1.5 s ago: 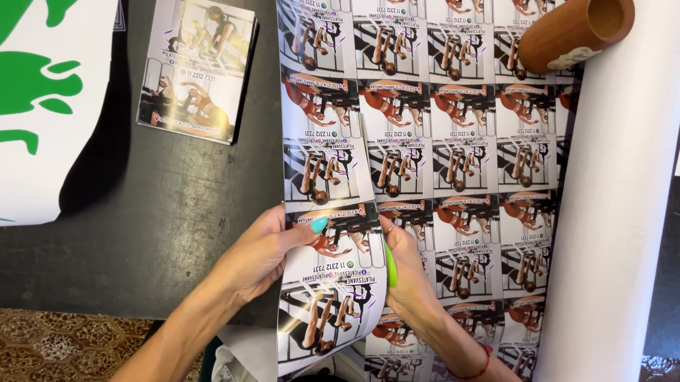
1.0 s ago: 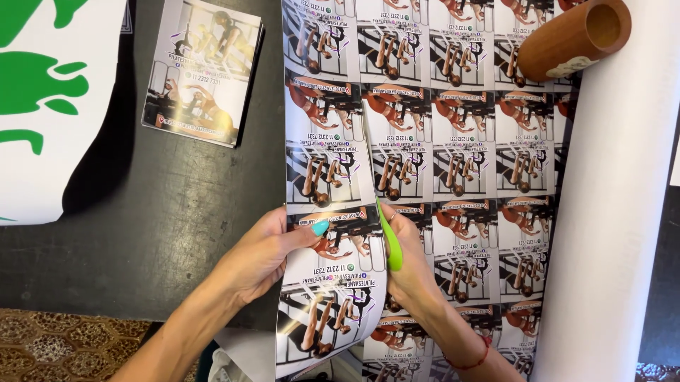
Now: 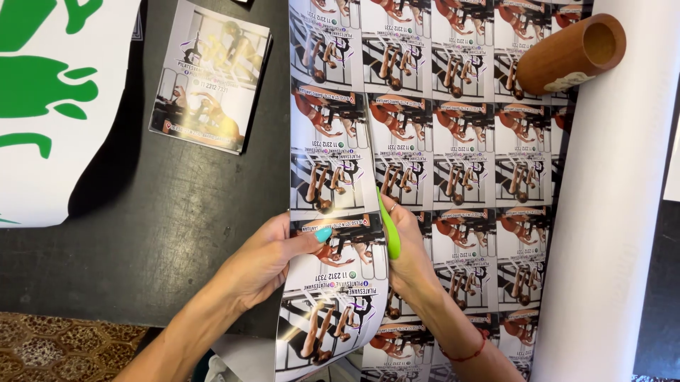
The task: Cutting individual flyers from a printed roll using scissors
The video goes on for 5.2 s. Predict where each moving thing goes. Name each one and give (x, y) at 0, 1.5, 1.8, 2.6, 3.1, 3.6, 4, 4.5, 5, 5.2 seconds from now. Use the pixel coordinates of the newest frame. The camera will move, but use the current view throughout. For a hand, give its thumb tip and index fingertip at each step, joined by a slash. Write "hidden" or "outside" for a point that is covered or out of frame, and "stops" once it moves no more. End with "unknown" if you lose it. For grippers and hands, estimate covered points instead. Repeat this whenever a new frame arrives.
green-handled scissors: (389, 228) (390, 215) (397, 204) (397, 207) (397, 203) (398, 190) (397, 191) (395, 178) (396, 162) (394, 162)
strip of printed flyers: (337, 242) (338, 210) (344, 205) (341, 202) (343, 200) stops
left hand: (327, 236)/(334, 231) (315, 83)/(316, 71) (319, 75)/(324, 77) (312, 73)/(319, 81) (313, 74)/(320, 78) (316, 72)/(324, 77) stops
right hand: (368, 209)/(359, 202) (367, 195)/(363, 186) (376, 187)/(374, 181) (379, 197)/(377, 181) (382, 190)/(380, 179) (379, 179)/(379, 166) (376, 172)/(376, 164) (370, 164)/(368, 154) (369, 144)/(365, 137) (369, 145)/(367, 139)

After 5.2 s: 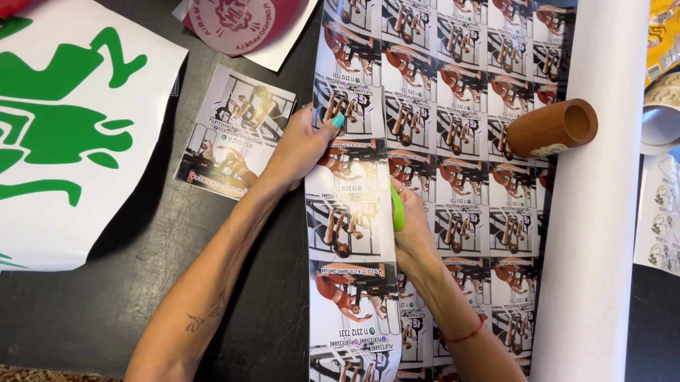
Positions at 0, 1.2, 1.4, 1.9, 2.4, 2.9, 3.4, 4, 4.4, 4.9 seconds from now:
green-handled scissors: (396, 206) (403, 196) (402, 195) (399, 193) (399, 196) (403, 176) (402, 178) (403, 164) (401, 166) (402, 153)
strip of printed flyers: (351, 236) (354, 194) (353, 194) (352, 192) (352, 192) (355, 189) (354, 189) (355, 186) stops
left hand: (333, 123)/(336, 123) (340, 61)/(334, 70) (339, 63)/(331, 72) (340, 61)/(330, 72) (344, 60)/(327, 71) (341, 62)/(331, 70) stops
right hand: (376, 190)/(370, 182) (383, 178)/(376, 163) (380, 179)/(375, 166) (371, 177)/(371, 164) (374, 179)/(372, 161) (379, 161)/(373, 158) (376, 162)/(371, 152) (379, 153)/(379, 138) (378, 154)/(378, 134) (377, 143)/(374, 124)

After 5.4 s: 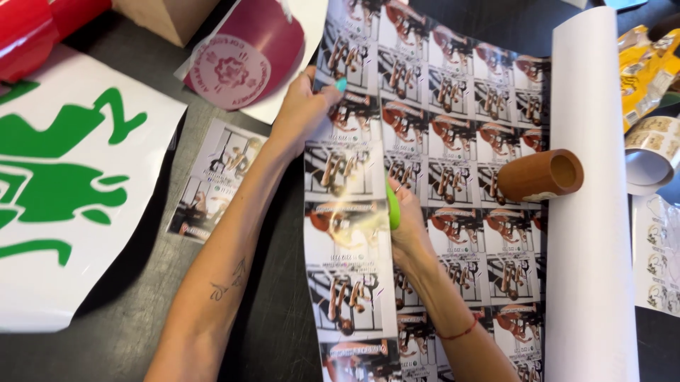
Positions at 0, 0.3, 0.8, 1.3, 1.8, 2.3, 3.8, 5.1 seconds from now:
green-handled scissors: (392, 204) (397, 201) (395, 194) (394, 189) (393, 182) (392, 191) (393, 171) (389, 143)
left hand: (345, 93)/(339, 79) (345, 77)/(342, 80) (337, 79)/(335, 81) (342, 80)/(340, 79) (339, 84)/(336, 83) (323, 61)/(320, 52) (323, 59)/(327, 57) (322, 58)/(320, 61)
right hand: (370, 192)/(369, 174) (383, 182)/(370, 176) (377, 178)/(377, 166) (375, 173)/(369, 163) (370, 169)/(364, 159) (369, 177)/(365, 160) (367, 156)/(360, 149) (361, 134)/(362, 140)

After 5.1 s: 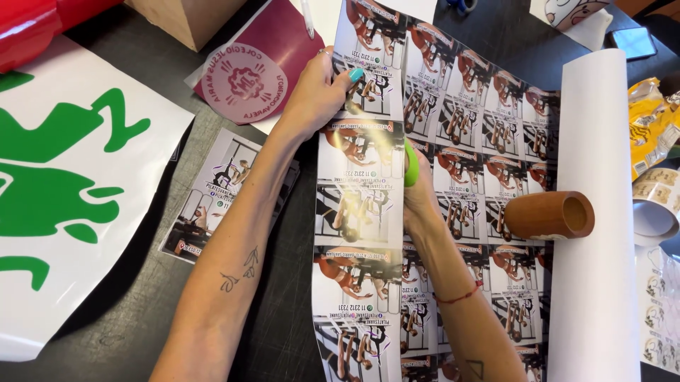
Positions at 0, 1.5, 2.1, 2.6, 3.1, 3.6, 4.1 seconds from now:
green-handled scissors: (410, 161) (408, 157) (407, 157) (410, 147) (412, 126) stops
strip of printed flyers: (358, 255) (354, 252) (354, 251) (351, 249) stops
left hand: (353, 69)/(349, 72) (359, 68)/(361, 65) (360, 68)/(360, 70) (360, 69)/(358, 71) (359, 67)/(359, 67) (361, 65)/(363, 60) (360, 64)/(361, 59)
right hand: (382, 149)/(382, 155) (384, 138)/(378, 129) (377, 143)/(378, 127) (382, 134)/(379, 123) (390, 116)/(382, 115) (389, 116)/(382, 110) (390, 116)/(383, 105)

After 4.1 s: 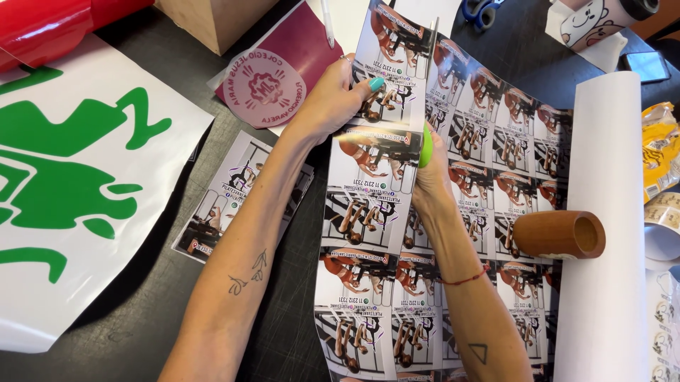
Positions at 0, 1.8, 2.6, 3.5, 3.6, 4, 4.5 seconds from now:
green-handled scissors: (426, 138) hidden outside outside outside outside outside
strip of printed flyers: (359, 253) (422, 321) (419, 308) (392, 336) (401, 335) outside outside
roll of printed flyers: (559, 276) hidden (544, 314) (534, 271) stops
left hand: (379, 78)/(379, 72) (401, 295)/(387, 276) (427, 224)/(438, 203) (407, 305)/(388, 295) (422, 296)/(419, 286) outside unknown

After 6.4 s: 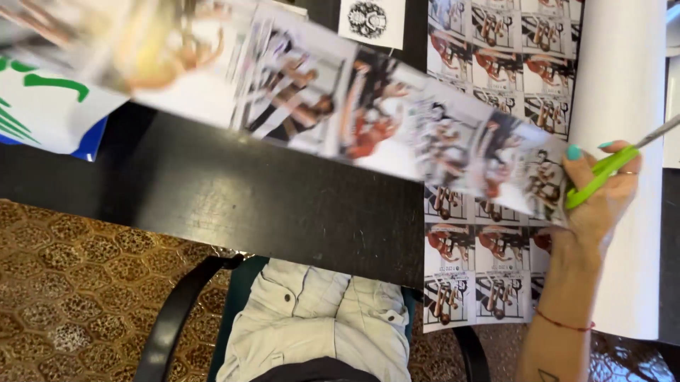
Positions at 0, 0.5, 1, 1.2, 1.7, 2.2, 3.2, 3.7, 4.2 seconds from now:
green-handled scissors: (622, 159) (560, 151) (575, 267) (512, 247) (348, 243) (311, 211) (311, 211) (311, 211) hidden
strip of printed flyers: (292, 90) (288, 124) (285, 121) (230, 101) (230, 101) (125, 27) hidden hidden hidden
green-on-white and blue vinyl sheets: (48, 111) (48, 111) (48, 111) (48, 111) (48, 111) outside hidden outside (415, 186)
rolled red vinyl sheet: (200, 96) (200, 96) (200, 96) (200, 96) (200, 96) (200, 96) (200, 96) hidden outside
right hand: (567, 151)/(603, 150) (509, 155)/(546, 146) (525, 252)/(550, 245) (472, 253)/(487, 239) (386, 269)/(354, 224) (158, 152)/(133, 60) outside outside unknown

